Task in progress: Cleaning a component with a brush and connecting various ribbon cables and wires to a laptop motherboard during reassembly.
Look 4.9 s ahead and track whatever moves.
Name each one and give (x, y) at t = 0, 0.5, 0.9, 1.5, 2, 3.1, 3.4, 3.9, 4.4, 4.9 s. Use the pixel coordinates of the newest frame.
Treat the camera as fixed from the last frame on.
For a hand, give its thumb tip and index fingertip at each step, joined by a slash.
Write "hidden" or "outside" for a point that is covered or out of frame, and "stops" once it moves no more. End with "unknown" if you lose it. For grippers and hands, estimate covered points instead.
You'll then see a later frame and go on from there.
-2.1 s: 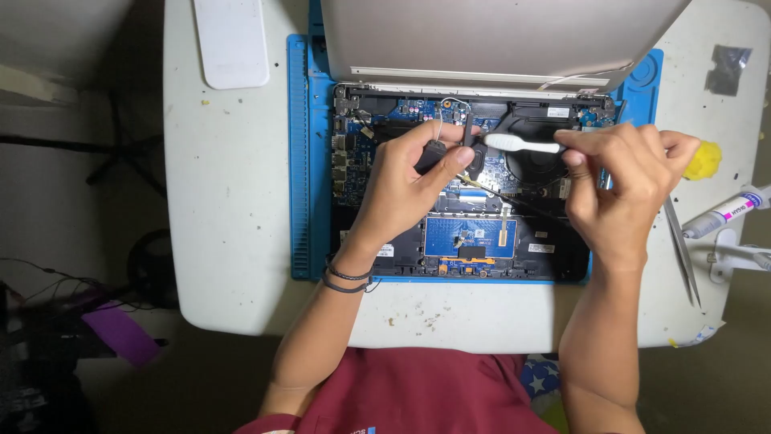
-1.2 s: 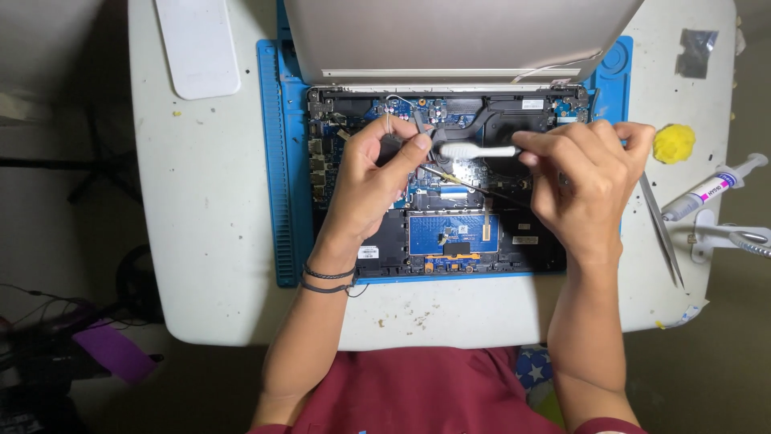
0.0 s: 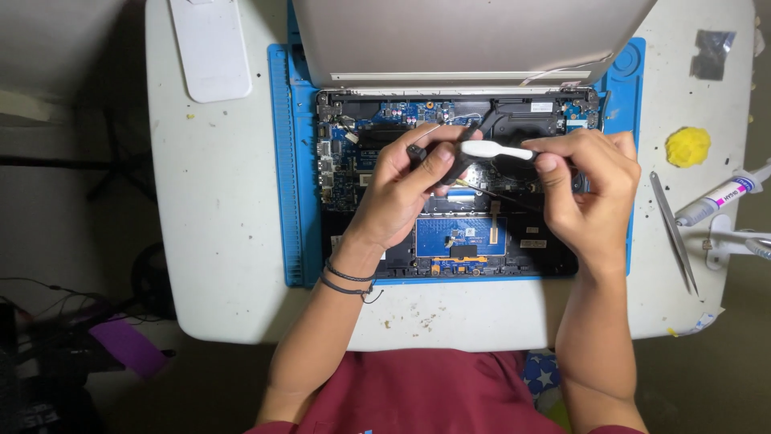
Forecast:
white and black toothbrush: (535, 156) (543, 150) (529, 167) (541, 154) (503, 166) (484, 168) stops
black wired speaker assembly: (453, 159) (442, 141) (443, 139) (446, 135) (416, 125) (430, 99) (432, 115) (416, 137) (420, 161) (426, 152)
left hand: (452, 153)/(467, 138) (429, 136)/(439, 124) (432, 139)/(431, 142) (434, 144)/(433, 147) (411, 133)/(409, 121) (381, 120)/(401, 108) (371, 133)/(388, 120) (443, 151)/(440, 122) (410, 162)/(465, 102) (410, 158)/(452, 117)
right hand: (544, 148)/(527, 157) (552, 145)/(537, 146) (552, 154)/(533, 155) (552, 146)/(538, 142) (510, 162)/(506, 157) (477, 123)/(472, 100) (466, 142)/(469, 111) (432, 172)/(433, 133) (445, 175)/(437, 150) (450, 183)/(463, 168)

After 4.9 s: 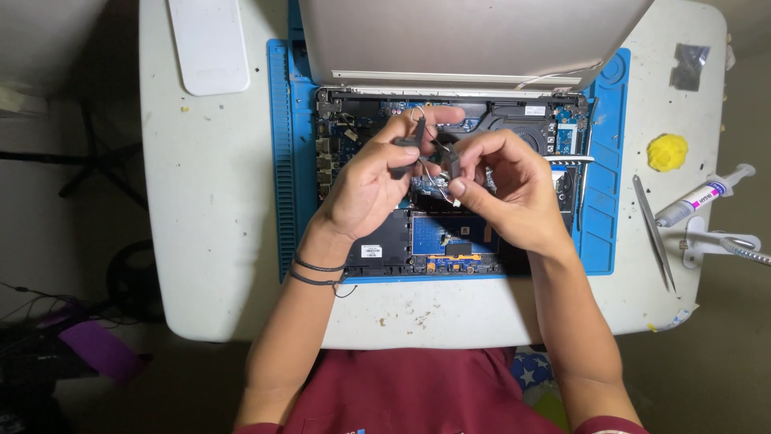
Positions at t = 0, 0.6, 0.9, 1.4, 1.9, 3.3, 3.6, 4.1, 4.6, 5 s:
black wired speaker assembly: (428, 152) (418, 107) (418, 107) (418, 105) (417, 102) (378, 108) (330, 114) stops
left hand: (413, 157)/(453, 118) (369, 118)/(370, 94) (365, 119)/(371, 96) (364, 120)/(366, 96) (365, 120)/(373, 98) (317, 127)/(350, 112) (311, 133)/(328, 131) (325, 160)/(332, 159) stops
right hand: (451, 182)/(464, 167) (487, 124)/(482, 100) (492, 113)/(485, 105) (482, 109)/(475, 89) (472, 105)/(475, 107) (472, 116)/(442, 98) (402, 131)/(366, 114) (353, 149)/(342, 143) (345, 147)/(340, 147) (348, 141)/(342, 147)

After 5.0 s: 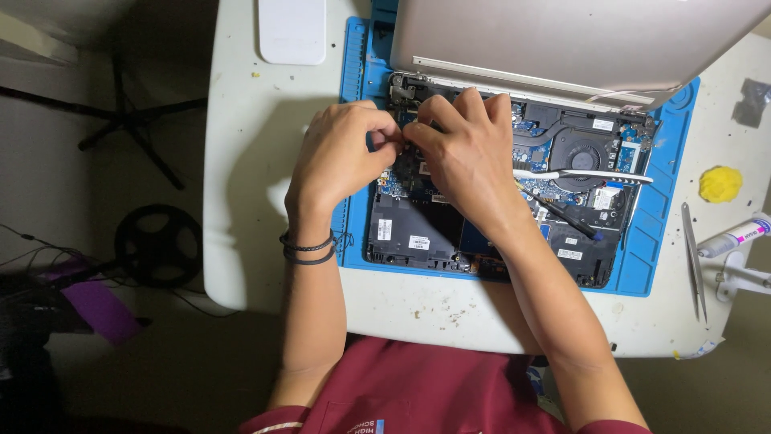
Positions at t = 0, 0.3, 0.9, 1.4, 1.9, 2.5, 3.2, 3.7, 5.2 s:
white and black toothbrush: (571, 174) (571, 174) (571, 174) (571, 174) (571, 174) (571, 174) (571, 174) (571, 174) (673, 161)
left hand: (391, 145)/(395, 148) (390, 146)/(397, 148) (384, 142)/(387, 143) (386, 144)/(390, 149) (391, 148)/(393, 151) (388, 145)/(394, 152) (389, 148)/(396, 155) (389, 148)/(396, 154) (515, 182)/(534, 171)
right hand: (418, 129)/(411, 135) (420, 126)/(414, 134) (416, 124)/(417, 136) (419, 140)/(419, 144) (417, 150)/(414, 150) (418, 150)/(420, 152) (419, 159)/(419, 157) (417, 159)/(416, 156) (689, 159)/(674, 159)

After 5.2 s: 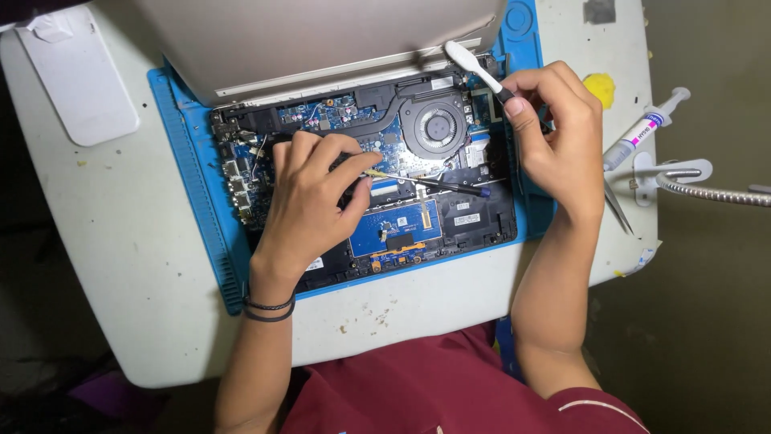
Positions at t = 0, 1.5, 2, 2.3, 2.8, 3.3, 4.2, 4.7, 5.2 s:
white and black toothbrush: (507, 99) (530, 121) (527, 123) (530, 122) (523, 132) stops
precision screwdriver: (424, 182) (424, 180) (420, 182) (421, 181) (421, 183) (419, 188) (422, 148) (438, 121) (432, 126)
left hand: (366, 175)/(378, 158) (363, 180)/(373, 170) (359, 179)/(379, 157) (359, 177)/(381, 167) (360, 181)/(381, 169) (356, 173)/(378, 173) (350, 174)/(345, 154) (385, 233)/(378, 233) (374, 221)/(367, 240)
right hand: (512, 95)/(506, 97) (524, 123)/(528, 126) (522, 121)/(526, 126) (506, 113)/(525, 108) (491, 129)/(507, 116) (512, 118)/(514, 118) (447, 148)/(438, 149) (471, 128)/(460, 124) (466, 132)/(456, 128)

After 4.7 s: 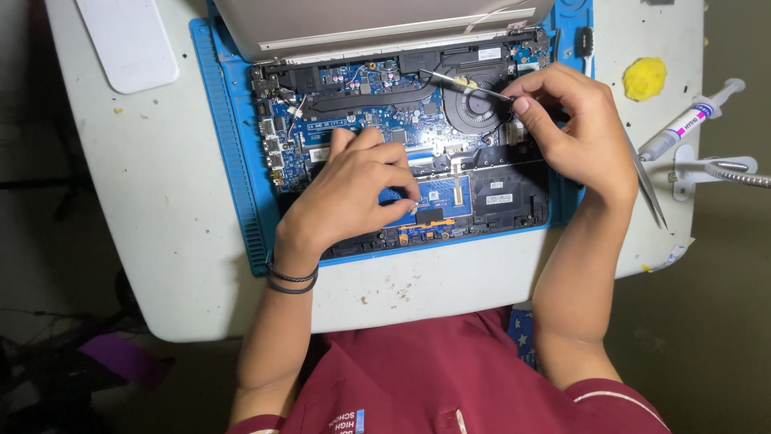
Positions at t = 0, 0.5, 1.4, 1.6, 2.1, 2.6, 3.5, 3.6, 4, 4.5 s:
precision screwdriver: (484, 92) (478, 96) (470, 149) (470, 150) (486, 150) stops
small touchpad ribbon cable: (413, 207) (411, 207) (416, 219) (416, 217) (416, 227) stops
left hand: (419, 204)/(412, 204) (409, 191)/(401, 209) (423, 216)/(405, 220) (419, 209)/(404, 219) (417, 223)/(398, 224) (415, 230)/(397, 230) (416, 233)/(396, 228) (415, 234)/(397, 227) (414, 227)/(391, 228) (410, 226)/(389, 228)
right hand: (520, 100)/(507, 96) (513, 104)/(502, 100) (483, 153)/(478, 144) (484, 156)/(475, 138) (435, 243)/(422, 246) (431, 242)/(414, 248) (422, 226)/(435, 222) stops

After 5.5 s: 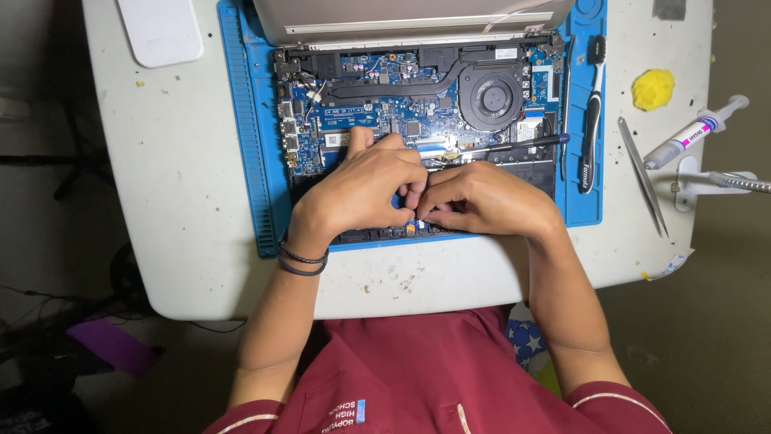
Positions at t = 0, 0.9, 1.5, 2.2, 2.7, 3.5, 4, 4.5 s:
left hand: (408, 216)/(402, 207) (400, 208)/(397, 203) stops

